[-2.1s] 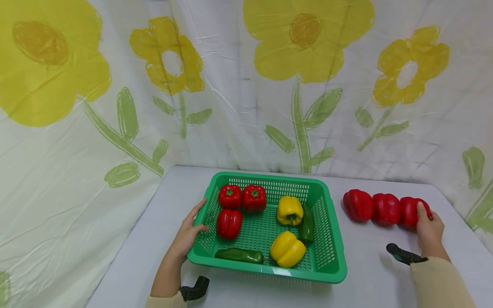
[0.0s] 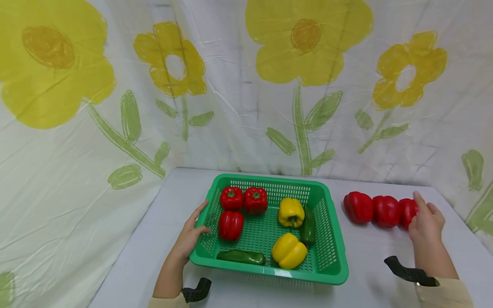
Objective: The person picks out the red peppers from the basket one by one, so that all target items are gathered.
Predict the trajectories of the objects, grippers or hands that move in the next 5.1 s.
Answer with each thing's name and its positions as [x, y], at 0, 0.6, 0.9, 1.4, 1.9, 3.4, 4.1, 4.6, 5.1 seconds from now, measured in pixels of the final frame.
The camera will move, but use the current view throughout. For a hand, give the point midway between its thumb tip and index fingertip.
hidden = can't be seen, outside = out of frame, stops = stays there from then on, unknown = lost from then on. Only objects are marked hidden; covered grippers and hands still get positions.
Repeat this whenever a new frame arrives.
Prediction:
right hand: [422, 197] [383, 188] [361, 183] [332, 174] [302, 176] [243, 212] [237, 217] [238, 222] [227, 228]

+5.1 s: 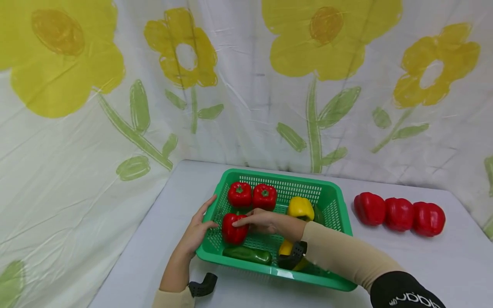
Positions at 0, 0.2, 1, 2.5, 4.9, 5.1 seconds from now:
red bell pepper: [235, 228] [236, 229] [242, 226] [288, 237] [379, 239] [380, 240]
right hand: [234, 224] [234, 223] [239, 217] [283, 217] [377, 222] [379, 220]

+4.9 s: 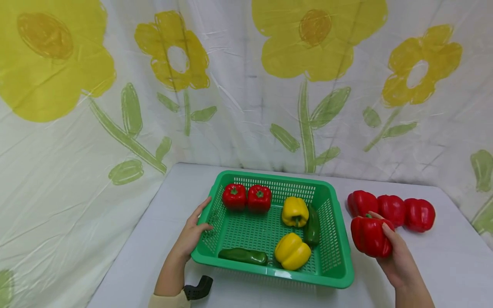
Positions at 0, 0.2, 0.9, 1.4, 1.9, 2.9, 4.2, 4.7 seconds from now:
right hand: [370, 219] [371, 218] [377, 224] [378, 225] [382, 224] [390, 225] [366, 190] [338, 181]

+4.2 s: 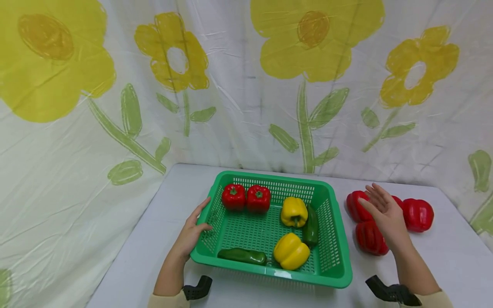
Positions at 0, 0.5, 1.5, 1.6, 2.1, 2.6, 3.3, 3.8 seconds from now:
right hand: [365, 191] [336, 182] [279, 184] [275, 185] [263, 193] [258, 199] stops

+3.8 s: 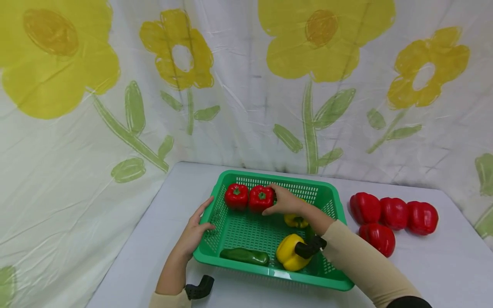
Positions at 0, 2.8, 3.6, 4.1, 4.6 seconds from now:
red bell pepper: [262, 198] [370, 240] [401, 243] [418, 245] [413, 246]
right hand: [260, 201] [374, 225] unknown

